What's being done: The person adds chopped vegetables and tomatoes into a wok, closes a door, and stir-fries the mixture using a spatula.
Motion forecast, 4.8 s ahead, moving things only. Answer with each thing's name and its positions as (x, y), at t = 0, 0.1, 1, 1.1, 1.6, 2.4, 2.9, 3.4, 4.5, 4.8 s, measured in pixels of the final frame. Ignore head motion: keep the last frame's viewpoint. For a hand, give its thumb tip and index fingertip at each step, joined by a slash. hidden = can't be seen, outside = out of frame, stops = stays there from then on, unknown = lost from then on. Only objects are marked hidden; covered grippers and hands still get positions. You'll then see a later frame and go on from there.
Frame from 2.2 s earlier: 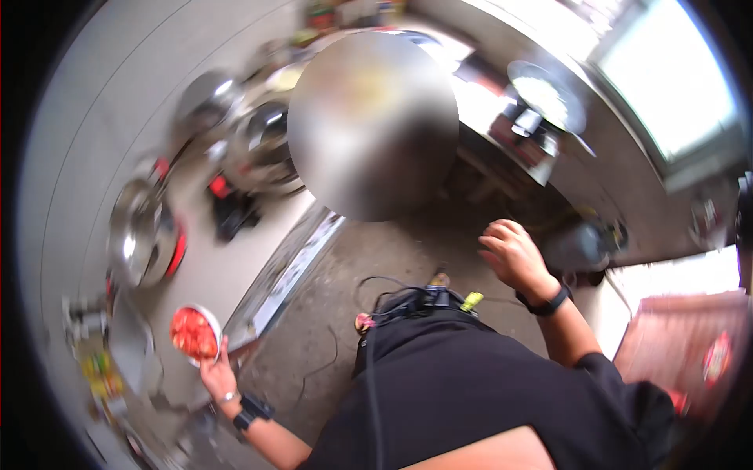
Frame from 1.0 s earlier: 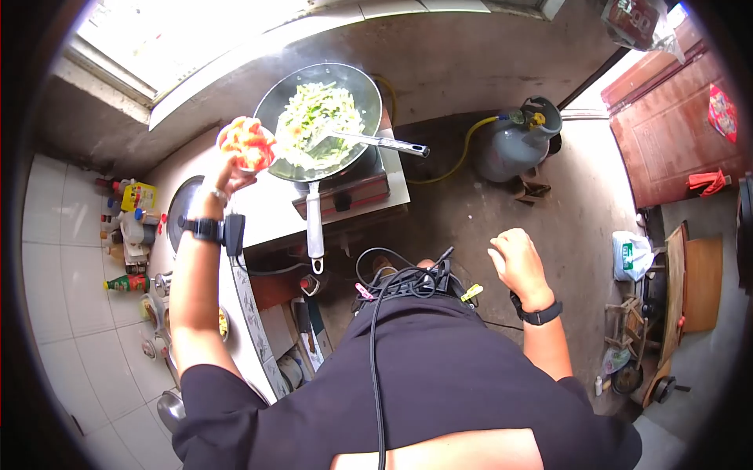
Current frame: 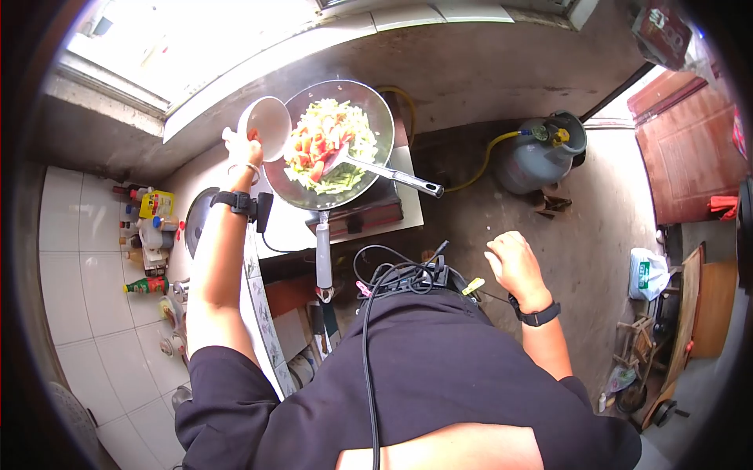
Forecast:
small white bowl: (265, 128) (266, 134) (258, 144) (256, 152) (233, 284) (297, 458) (289, 458) stops
left hand: (248, 136)/(242, 127) (252, 147)/(251, 143) (244, 159)/(234, 143) (252, 171)/(250, 161) (243, 299)/(247, 283) (306, 461)/(309, 446) (296, 447)/(299, 462) (315, 431)/(313, 439) (350, 412)/(348, 410) (346, 400)/(343, 397)
right hand: (490, 255)/(492, 248) (485, 251)/(488, 244) (465, 240)/(465, 231) (465, 236)/(465, 228) (427, 248)/(422, 240) (324, 368)/(319, 364) (287, 401)/(284, 397) outside (384, 366)/(373, 363) (394, 348)/(393, 341)

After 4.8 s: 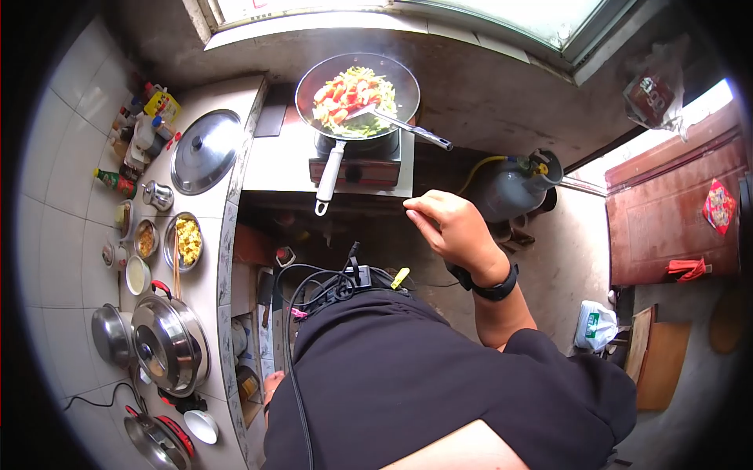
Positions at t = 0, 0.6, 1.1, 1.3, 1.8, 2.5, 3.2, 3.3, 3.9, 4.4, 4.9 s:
metal spatula: (395, 121) (395, 121) (394, 120) (386, 111) (404, 65) (366, 69) (391, 99) (387, 93) (370, 65) (397, 72) (386, 98)
left hand: (282, 371)/(279, 368) (281, 356)/(283, 355) (280, 356)/(282, 355) (284, 364)/(285, 363) (264, 341)/(266, 341) (327, 383)/(329, 383) (305, 337)/(306, 336) (307, 346)/(309, 345) (318, 360)/(319, 358) (305, 351)/(307, 351) (300, 339)/(302, 338)
right hand: (415, 216)/(414, 210) (414, 223)/(415, 217) (433, 147)/(440, 135) (424, 122)/(426, 118) (438, 49)/(446, 50) (405, 56)/(396, 51) (428, 94)/(430, 96) (426, 91)/(427, 94) (407, 53)/(408, 56) (445, 61)/(439, 59) (420, 93)/(424, 96)

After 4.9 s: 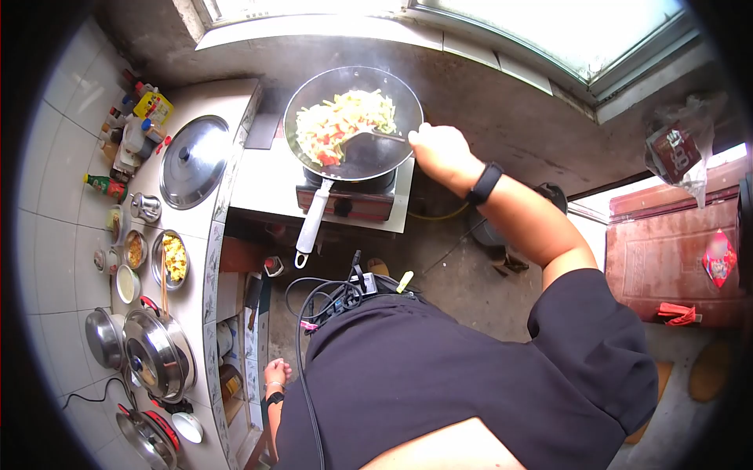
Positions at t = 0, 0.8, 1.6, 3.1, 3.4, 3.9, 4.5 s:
metal spatula: (382, 135) (370, 98) (385, 132) (385, 141) (402, 108) (370, 98) (364, 71)
left hand: (281, 360)/(283, 358) (293, 381)/(295, 380) (280, 355)/(282, 354) (279, 356)/(281, 354) (284, 369)/(287, 368) (295, 376)/(297, 375) (295, 376)/(295, 373)
right hand: (420, 143)/(425, 144) (414, 103)/(410, 97) (422, 142)/(427, 143) (431, 147)/(434, 149) (455, 110)/(448, 103) (414, 102)/(410, 101) (403, 63)/(401, 61)

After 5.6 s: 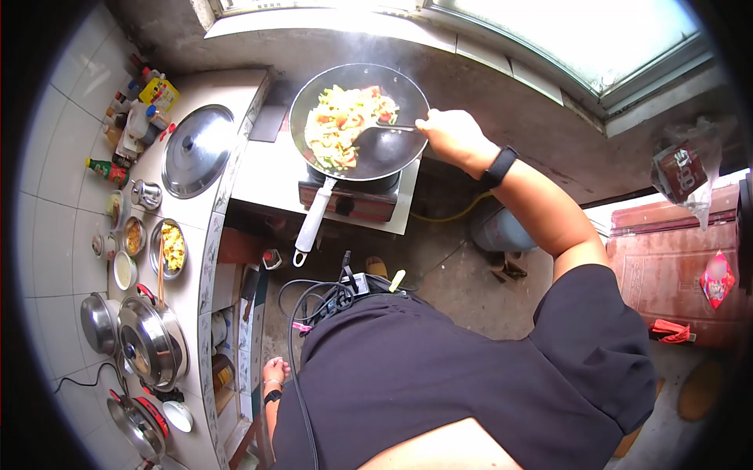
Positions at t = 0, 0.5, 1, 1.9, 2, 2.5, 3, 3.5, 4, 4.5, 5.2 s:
metal spatula: (391, 127) (414, 78) (376, 108) (403, 113) (396, 98) (410, 123) (387, 156) (396, 169) (396, 169) hidden hidden
left hand: (280, 359)/(282, 358) (285, 365)/(286, 364) (285, 368)/(287, 367) (274, 361)/(276, 361) (277, 364)/(279, 363) (275, 364)/(278, 363) (276, 359)/(279, 361) (276, 334)/(279, 336) (319, 293)/(319, 291) (476, 310)/(474, 311) (591, 290)/(589, 284)
right hand: (434, 132)/(430, 130) (450, 75)/(452, 74) (429, 111)/(418, 103) (450, 120)/(444, 118) (440, 115)/(437, 114) (456, 144)/(449, 142) (423, 198)/(426, 185) (482, 226)/(491, 214) (496, 405)/(497, 406) (529, 441)/(527, 443) (597, 406)/(593, 409)

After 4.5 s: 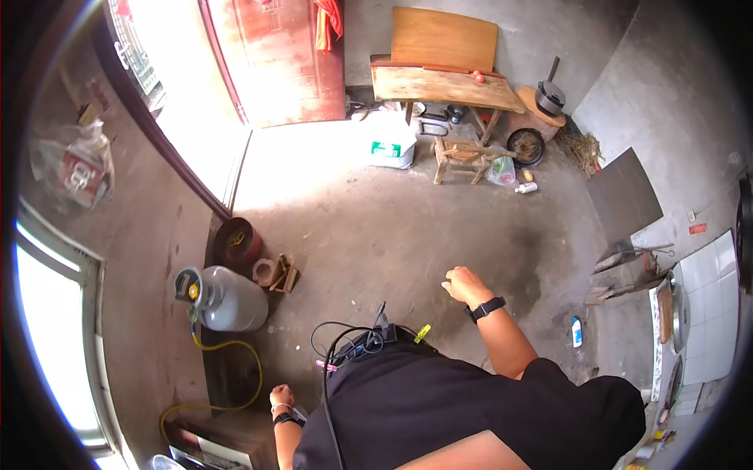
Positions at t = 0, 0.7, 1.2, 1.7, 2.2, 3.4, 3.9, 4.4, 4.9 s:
red cloth: (327, 21) (327, 21) (327, 21) (328, 10) (331, 12) outside (317, 3) stops
left hand: (287, 388)/(290, 389) (254, 204)/(250, 208) (297, 57)/(285, 59) (331, 12)/(312, 13) (332, 18)/(333, 18) (331, 27)/(326, 32) (305, 106)/(301, 106) (395, 139)/(394, 140) (432, 253)/(432, 254)
right hand: (443, 284)/(449, 281) (399, 139)/(405, 142) (384, 78)/(387, 81) (379, 57)/(383, 59) (359, 40)/(361, 42) (361, 41)/(363, 40) (290, 164)/(291, 169) (270, 202)/(271, 207) (240, 264)/(239, 265)

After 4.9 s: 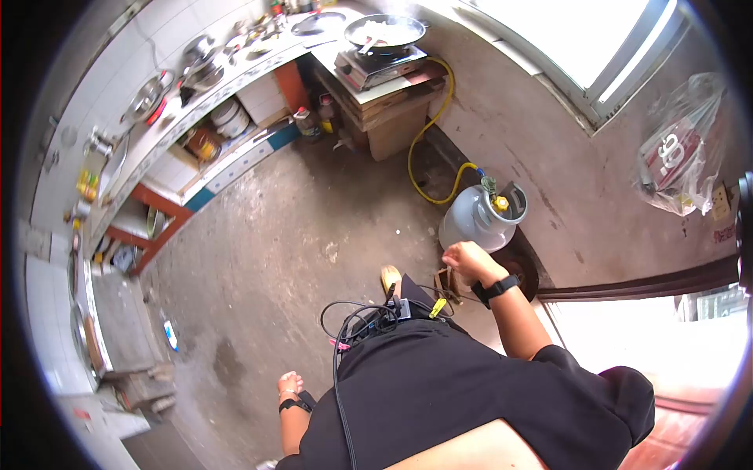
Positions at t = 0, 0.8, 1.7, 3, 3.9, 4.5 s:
metal spatula: (368, 45) (368, 45) (376, 3) (378, 3) outside (377, 4)
left hand: (294, 373)/(296, 372) (252, 251)/(256, 254) (247, 151)/(247, 152) (245, 151)/(247, 153) (244, 152)/(245, 155) (238, 165)/(240, 168)
right hand: (446, 260)/(448, 258) (356, 55)/(377, 52) (393, 2)/(396, 2) (396, 4)/(400, 4) outside (397, 1)/(397, 0)

